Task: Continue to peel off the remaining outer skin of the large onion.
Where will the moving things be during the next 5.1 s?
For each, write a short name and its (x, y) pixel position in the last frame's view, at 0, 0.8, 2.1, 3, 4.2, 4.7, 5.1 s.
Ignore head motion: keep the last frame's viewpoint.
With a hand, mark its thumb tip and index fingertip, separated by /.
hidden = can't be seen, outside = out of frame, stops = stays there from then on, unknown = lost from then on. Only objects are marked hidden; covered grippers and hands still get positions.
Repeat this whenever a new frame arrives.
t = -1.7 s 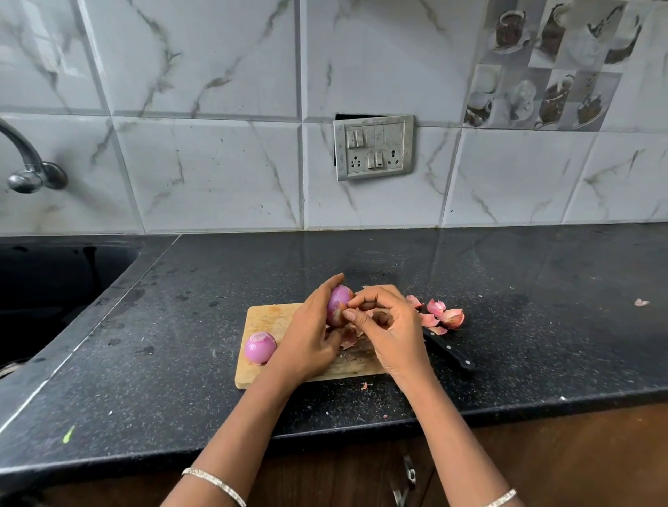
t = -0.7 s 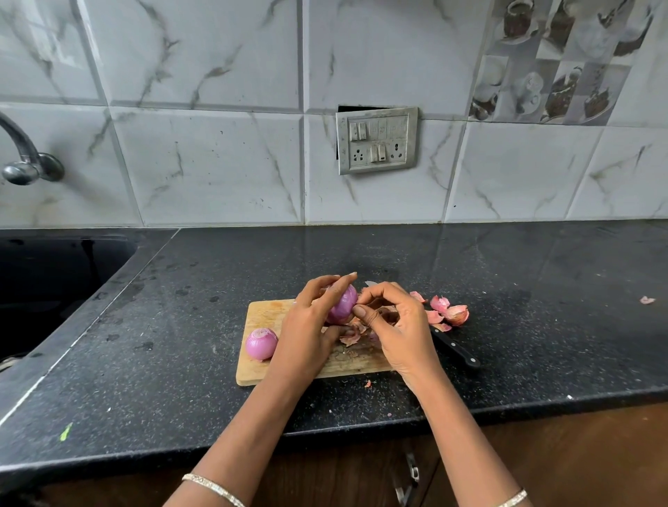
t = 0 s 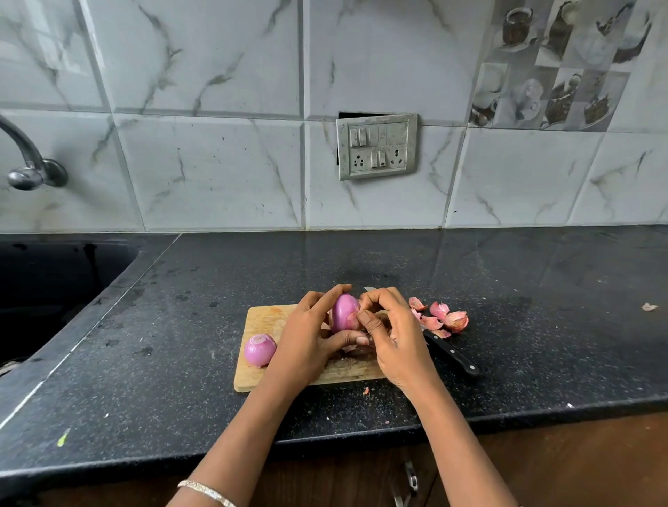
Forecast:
left hand: (367, 336)/(351, 283) (360, 323)/(347, 283) (359, 325)/(336, 293) (360, 333)/(341, 278) (338, 332)/(351, 293) (327, 337)/(349, 299) (332, 335)/(350, 295)
right hand: (359, 307)/(360, 313) (360, 307)/(360, 302) (368, 306)/(368, 308) (372, 306)/(375, 309) (354, 311)/(359, 307) stops

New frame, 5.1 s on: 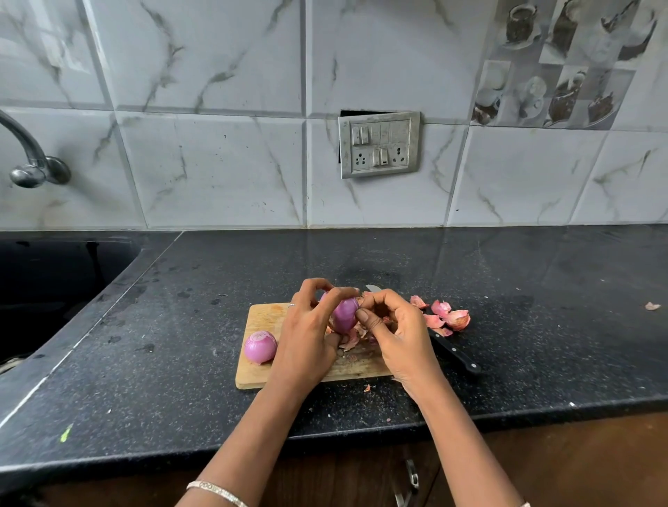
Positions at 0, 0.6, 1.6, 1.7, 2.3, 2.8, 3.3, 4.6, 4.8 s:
left hand: (333, 333)/(352, 293) (341, 329)/(352, 293) (354, 332)/(344, 275) (358, 333)/(341, 274) (373, 335)/(352, 285) (365, 323)/(358, 292) (363, 327)/(357, 287) (356, 327)/(358, 297) (349, 314)/(344, 285)
right hand: (356, 311)/(359, 309) (354, 315)/(359, 306) (359, 308)/(360, 311) (361, 307)/(362, 310) (370, 301)/(368, 296) (378, 303)/(381, 308) (360, 306)/(361, 304) (359, 310)/(358, 312) (352, 316)/(353, 318)

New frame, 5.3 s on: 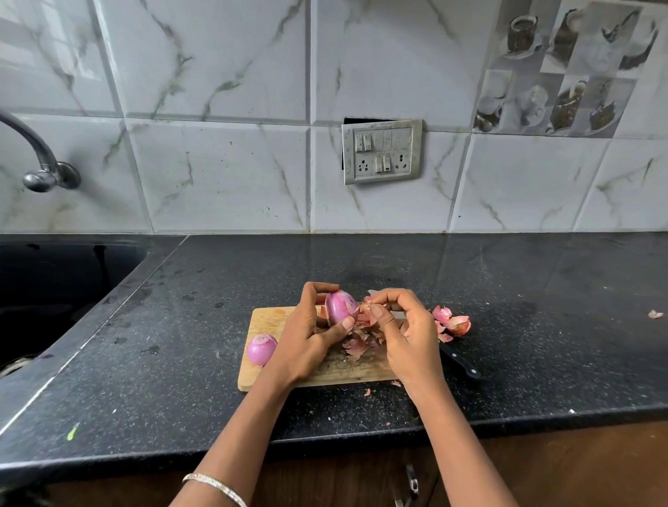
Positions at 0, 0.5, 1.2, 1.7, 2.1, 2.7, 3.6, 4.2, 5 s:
left hand: (351, 318)/(339, 291) (360, 323)/(344, 289) (357, 323)/(340, 289) (358, 331)/(347, 295) (354, 333)/(350, 299) (354, 335)/(352, 300) (354, 318)/(355, 288) (331, 298)/(341, 296) (343, 303)/(346, 300)
right hand: (375, 304)/(371, 304) (363, 315)/(363, 311) (366, 312)/(371, 310) (361, 318)/(362, 314) (360, 319)/(361, 314) (359, 320)/(360, 314) (361, 312)/(360, 317) (361, 315)/(362, 316) (357, 318)/(359, 317)

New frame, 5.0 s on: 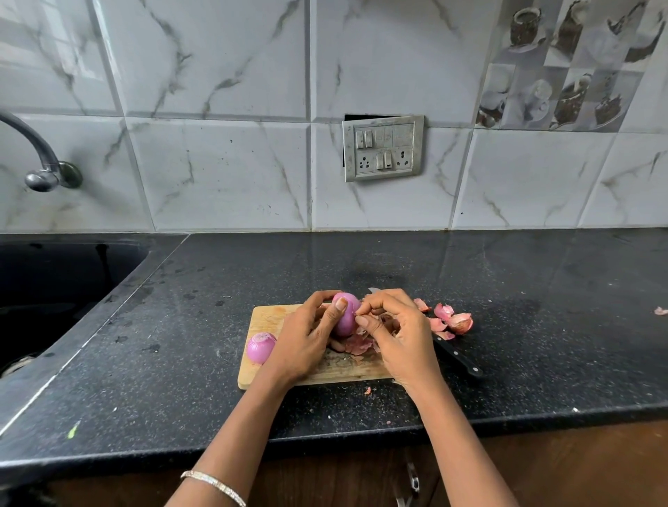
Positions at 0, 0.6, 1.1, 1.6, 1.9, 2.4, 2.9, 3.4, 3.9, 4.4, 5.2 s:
left hand: (343, 301)/(346, 298) (324, 285)/(342, 310) (314, 281)/(345, 309) (318, 283)/(346, 309) (335, 297)/(344, 307) (329, 288)/(345, 300) (342, 303)/(346, 296) (345, 305)/(345, 296) (341, 301)/(345, 294) (345, 305)/(347, 294) (337, 296)/(347, 296)
right hand: (357, 316)/(359, 315) (351, 322)/(353, 320) (365, 313)/(367, 313) (386, 302)/(387, 303) (391, 298)/(392, 297) (348, 317)/(352, 308) (350, 320)/(354, 313) (350, 322)/(352, 317) (352, 317)/(356, 313) (354, 317)/(351, 317) (348, 312)/(351, 322)

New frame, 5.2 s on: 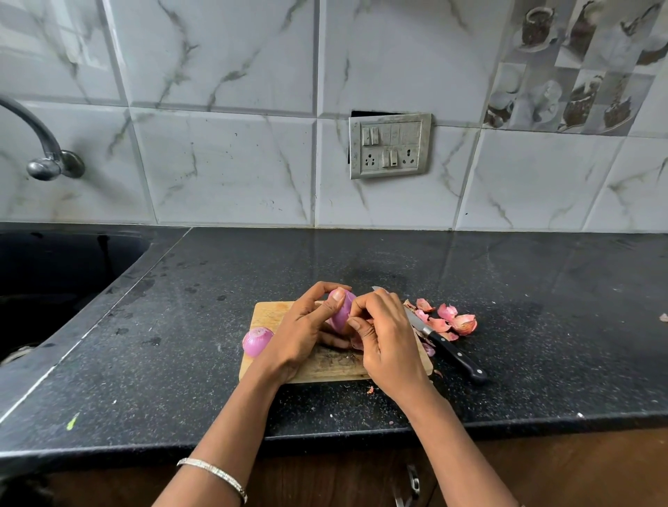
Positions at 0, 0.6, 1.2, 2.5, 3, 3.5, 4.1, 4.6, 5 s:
left hand: (342, 293)/(351, 294) (337, 285)/(349, 294) (349, 296)/(355, 298) (326, 276)/(348, 300) (337, 283)/(356, 298) (337, 284)/(354, 298) (333, 283)/(352, 295) (339, 300)/(351, 306) (337, 304)/(350, 307)
right hand: (352, 310)/(355, 320) (359, 311)/(358, 305) (357, 316)/(360, 319) (380, 318)/(366, 315) (353, 319)/(358, 316) (353, 318)/(358, 316) (353, 316)/(359, 313) (353, 322)/(359, 312) (349, 324)/(358, 324)

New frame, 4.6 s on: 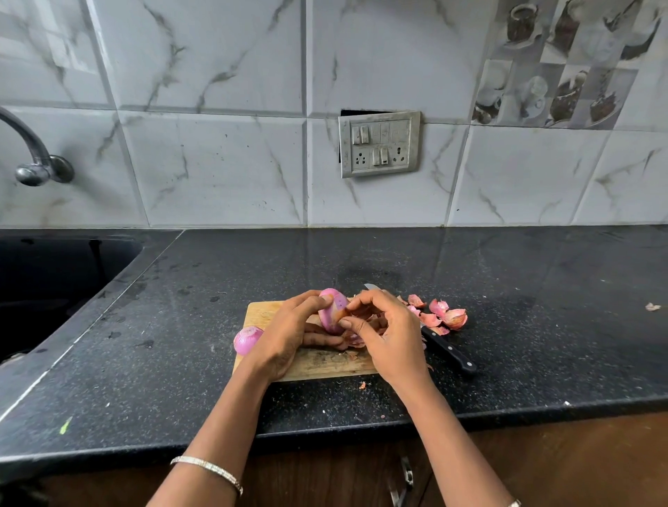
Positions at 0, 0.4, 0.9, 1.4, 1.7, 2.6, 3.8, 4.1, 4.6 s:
left hand: (330, 298)/(342, 303) (328, 302)/(341, 304) (331, 302)/(342, 301) (323, 290)/(335, 300) (329, 294)/(338, 301) (324, 279)/(336, 303) (334, 280)/(343, 311) stops
right hand: (344, 319)/(349, 309) (340, 321)/(349, 321) (344, 320)/(347, 321) (361, 311)/(363, 304) (342, 316)/(349, 307) (346, 313)/(346, 294) (354, 308)/(350, 300) (354, 314)/(352, 300) (352, 316)/(350, 301)

